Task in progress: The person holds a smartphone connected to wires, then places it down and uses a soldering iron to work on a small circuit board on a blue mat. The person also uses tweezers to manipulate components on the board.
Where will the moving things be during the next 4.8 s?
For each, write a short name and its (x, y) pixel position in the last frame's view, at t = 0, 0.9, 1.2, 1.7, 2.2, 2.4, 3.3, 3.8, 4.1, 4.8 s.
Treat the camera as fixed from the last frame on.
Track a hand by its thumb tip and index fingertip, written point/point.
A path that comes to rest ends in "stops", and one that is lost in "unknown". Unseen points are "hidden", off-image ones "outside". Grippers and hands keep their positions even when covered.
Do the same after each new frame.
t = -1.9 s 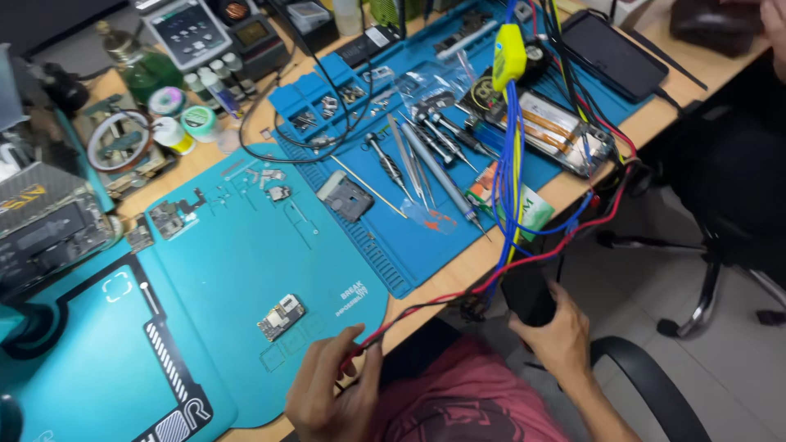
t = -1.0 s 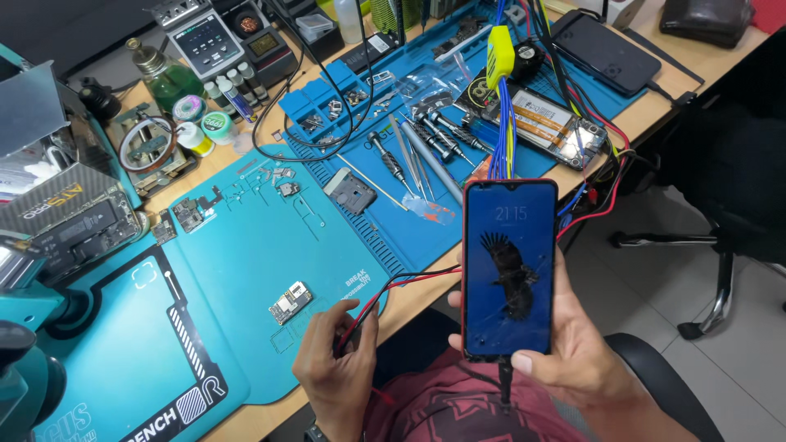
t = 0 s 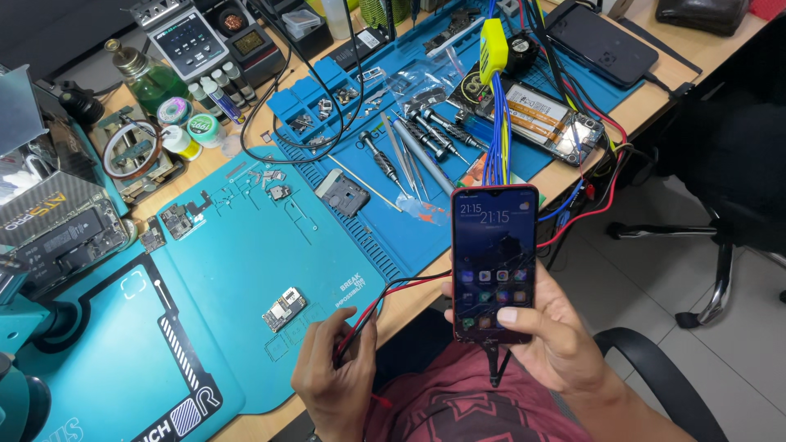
red smartphone with cracked screen: (494, 264) (508, 268) (511, 269) (506, 266) (511, 267) (513, 267) (523, 264) (519, 258) stops
right hand: (501, 321)/(486, 259) (516, 301)/(497, 262) (494, 315)/(497, 267) (537, 289)/(497, 255) (549, 288)/(504, 258) (519, 296)/(500, 259) (536, 289)/(516, 254) (546, 280)/(509, 247) (537, 283)/(512, 242) (519, 283)/(512, 245)

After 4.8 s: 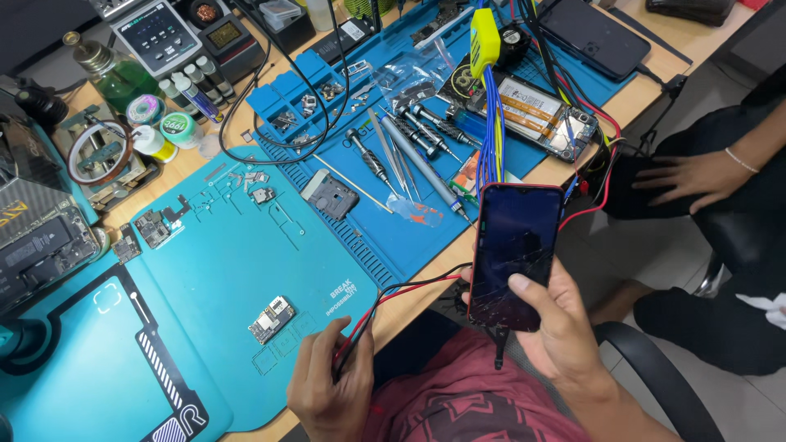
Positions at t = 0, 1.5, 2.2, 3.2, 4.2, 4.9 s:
red smartphone with cracked screen: (515, 257) (568, 256) (565, 252) (555, 250) (603, 230) (607, 240)
right hand: (515, 287)/(507, 247) (547, 288)/(554, 244) (586, 280)/(559, 236) (577, 281)/(550, 238) (639, 247)/(584, 219) (638, 264)/(584, 229)

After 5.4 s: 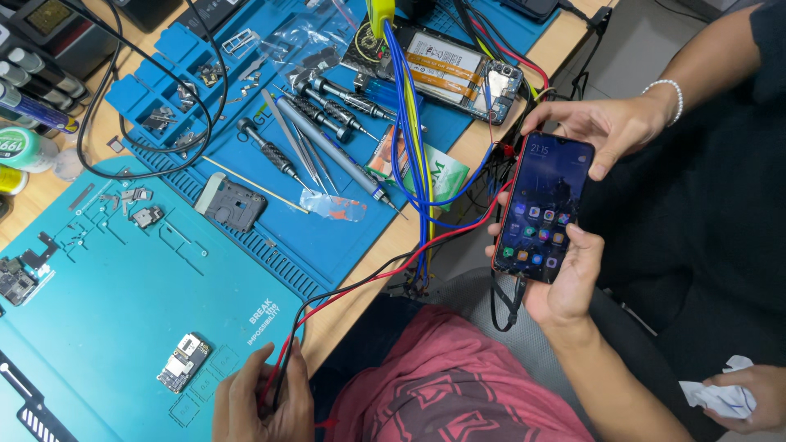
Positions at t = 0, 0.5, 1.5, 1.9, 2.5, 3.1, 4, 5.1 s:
red smartphone with cracked screen: (542, 207) (538, 207) (543, 210) (555, 211) (567, 201) (561, 180) (650, 82) (636, 79)
red and black multimeter probes: (276, 371) (277, 377) (281, 379) (280, 378) (283, 374) (289, 369) (294, 372) (297, 365)
left hand: (296, 349)/(272, 352) (300, 362)/(273, 361) (291, 354)/(282, 362) (295, 354)/(284, 361) (293, 351)/(282, 360) (299, 361)/(282, 361) (303, 365)/(286, 366) (309, 355)/(285, 358)
right hand: (572, 233)/(522, 199) (559, 242)/(515, 207) (553, 250)/(524, 201) (537, 251)/(540, 204) (577, 230)/(560, 184) (569, 207)/(565, 151) (671, 100)/(662, 92) (662, 101)/(652, 44)

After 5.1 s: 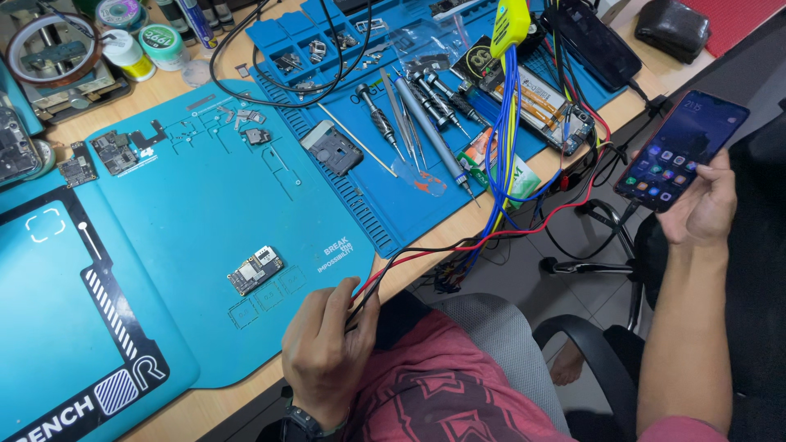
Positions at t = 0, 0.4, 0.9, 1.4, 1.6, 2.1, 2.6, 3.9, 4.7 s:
red smartphone with cracked screen: (682, 152) (697, 146) (701, 143) (701, 139) (700, 140) (704, 137) (708, 136) (708, 162) (708, 161)
right hand: (700, 173)/(699, 130) (680, 153)/(706, 138) (722, 150)/(718, 141) (729, 149)/(697, 121) (731, 150)/(686, 126) (728, 150)/(708, 116) (728, 150)/(720, 113) (778, 135)/(723, 143) (782, 144)/(736, 131)

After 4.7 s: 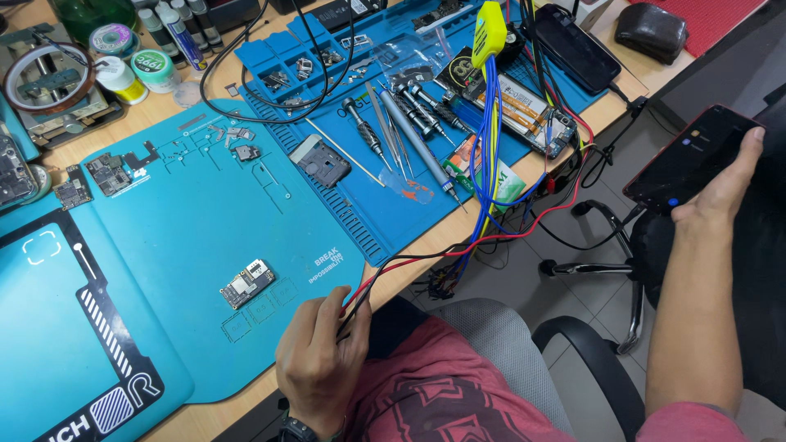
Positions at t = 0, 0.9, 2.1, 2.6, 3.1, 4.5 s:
red smartphone with cracked screen: (691, 160) (685, 157) (678, 159) (706, 140) (709, 126) (696, 133)
right hand: (760, 141)/(717, 129) (742, 143)/(708, 125) (725, 147)/(700, 135) (732, 170)/(719, 122) (674, 182)/(736, 121) (679, 172)/(716, 120)

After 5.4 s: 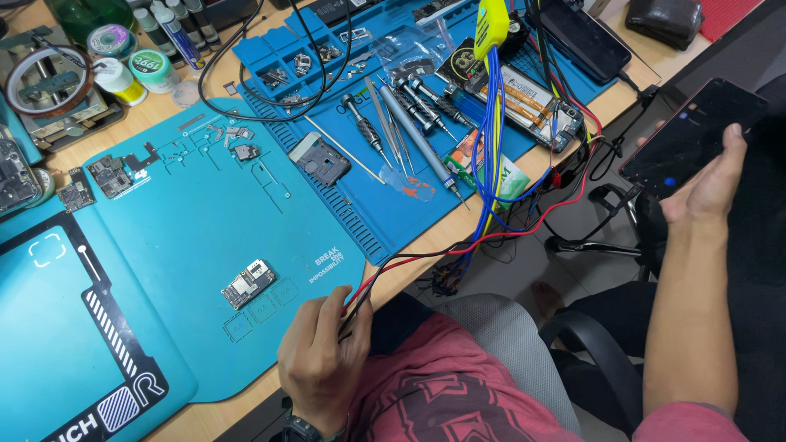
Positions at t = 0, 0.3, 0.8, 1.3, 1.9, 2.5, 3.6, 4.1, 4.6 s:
red smartphone with cracked screen: (693, 139) (695, 139) (707, 129) (700, 118) (700, 119) stops
right hand: (735, 133)/(692, 119) (729, 138)/(690, 121) (690, 173)/(718, 114) (663, 178)/(709, 106) (667, 181)/(711, 106) (651, 183)/(709, 113) (642, 174)/(712, 110) (634, 175)/(708, 120) (662, 168)/(715, 117)

